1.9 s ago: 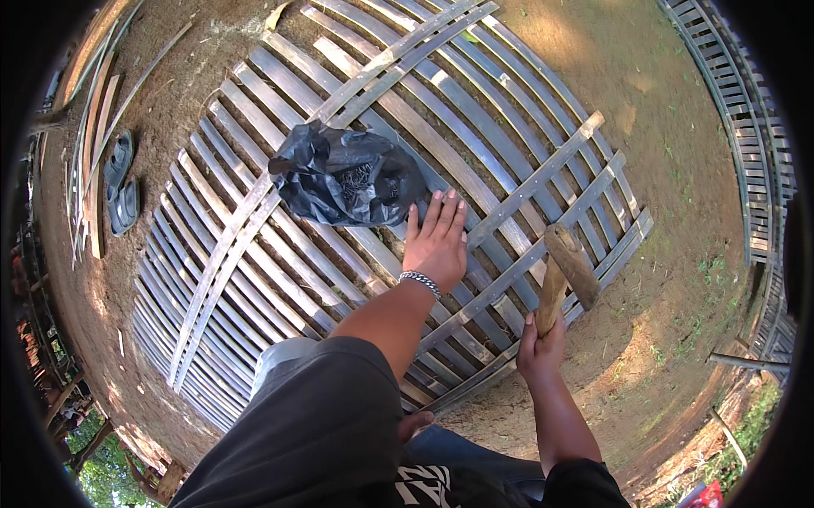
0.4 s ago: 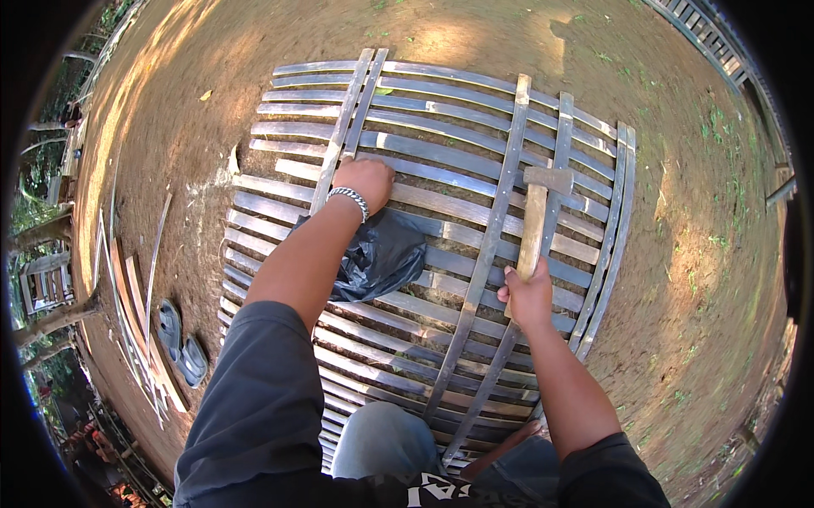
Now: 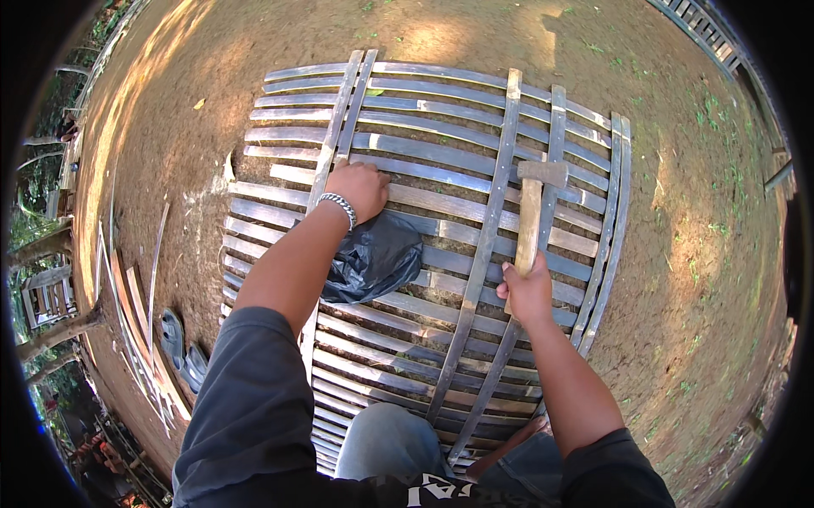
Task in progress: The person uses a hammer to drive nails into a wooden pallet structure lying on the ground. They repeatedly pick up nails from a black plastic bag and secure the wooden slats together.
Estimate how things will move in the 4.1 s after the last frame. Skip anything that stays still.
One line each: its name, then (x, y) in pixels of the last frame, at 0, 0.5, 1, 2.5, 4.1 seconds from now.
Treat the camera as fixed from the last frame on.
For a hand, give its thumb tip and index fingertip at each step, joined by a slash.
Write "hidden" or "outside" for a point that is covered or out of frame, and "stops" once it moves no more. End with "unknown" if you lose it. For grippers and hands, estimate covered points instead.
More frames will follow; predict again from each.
hatchet with wooden handle: (529, 224) (529, 223) (527, 223) (525, 221) (660, 403)
left hand: (382, 186)/(381, 182) (380, 174)/(376, 175) (375, 175)/(374, 177) (380, 174)/(381, 169) (458, 295)/(454, 287)
right hand: (506, 264)/(517, 256) (506, 265)/(517, 256) (504, 265)/(515, 257) (501, 264)/(515, 252) (624, 450)/(635, 443)

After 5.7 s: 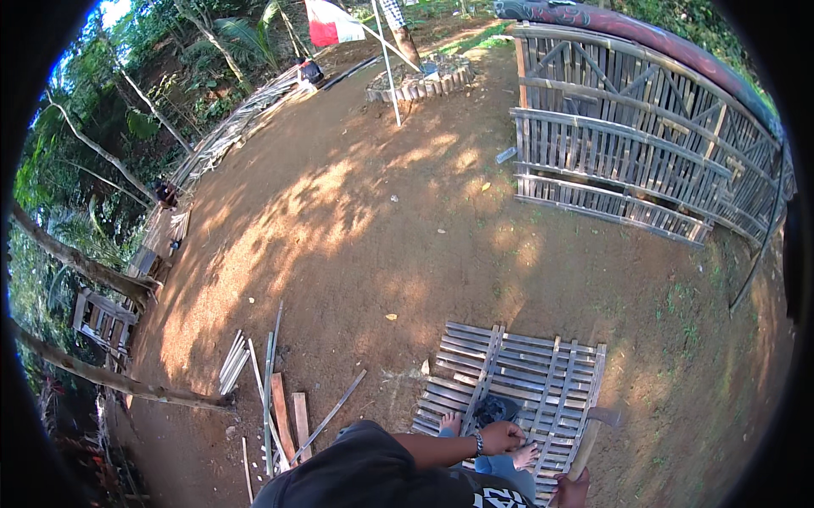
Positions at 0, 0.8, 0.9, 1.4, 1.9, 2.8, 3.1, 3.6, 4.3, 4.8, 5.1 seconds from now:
hatchet with wooden handle: (586, 447) (529, 370) (527, 381) (528, 371) (518, 376) (556, 387) (568, 387) (558, 376) (559, 371) (571, 367) (570, 340)
small metal nail: hidden hidden hidden hidden hidden (506, 416) (517, 412) (511, 406) (506, 399) (510, 407) (487, 391)
left hand: (520, 442)/(517, 441) (457, 372)/(462, 370) (442, 370)/(448, 368) (433, 335)/(430, 327) (480, 418)/(497, 389) (494, 421)/(507, 408) (500, 418)/(509, 407) (498, 409)/(504, 398) (501, 405)/(506, 392) (501, 396)/(512, 390) (474, 369)/(515, 391)
right hand: (555, 475)/(557, 476) (502, 417)/(517, 404) (502, 423)/(511, 417) (498, 418)/(514, 409) (478, 418)/(498, 409) (502, 419)/(526, 412) (512, 419)/(536, 407) (505, 419)/(532, 403) (503, 417)/(533, 398) (506, 413)/(541, 394) (484, 399)/(526, 373)

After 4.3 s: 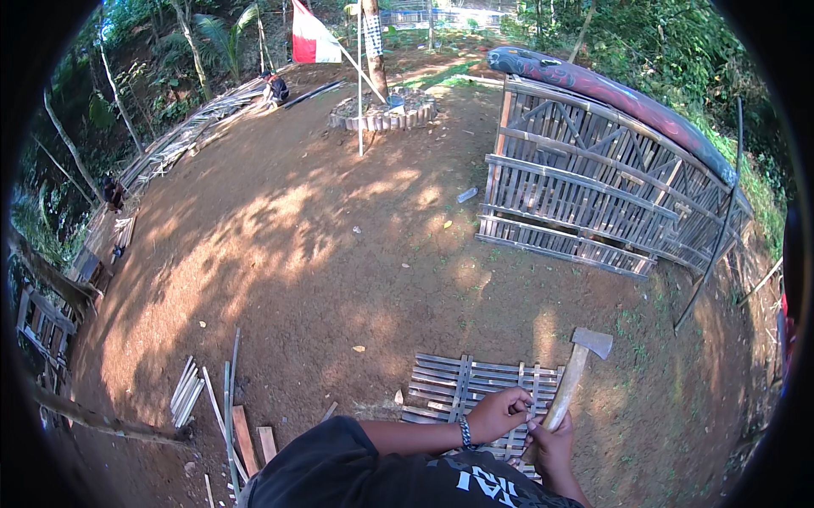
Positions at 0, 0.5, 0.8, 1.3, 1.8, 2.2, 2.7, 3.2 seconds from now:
hatchet with wooden handle: (568, 381) (583, 374) (596, 352) (606, 337) (599, 328) (585, 322) (572, 352) (528, 434)
small metal nail: (529, 410) (538, 414) (538, 400) (525, 405) (522, 402) (520, 404) (525, 410) (489, 469)
left hand: (527, 415)/(528, 405) (531, 407)/(534, 401) (528, 385)/(554, 397) (517, 398)/(561, 400) (513, 400)/(563, 397) (518, 398)/(567, 394) (498, 388)/(504, 384) (483, 466)/(477, 467)
right hand: (531, 424)/(548, 406) (539, 418)/(559, 399) (543, 405)/(564, 381) (534, 411)/(562, 377) (533, 405)/(558, 373) (531, 407)/(549, 376) (528, 416)/(548, 391) (496, 472)/(510, 467)

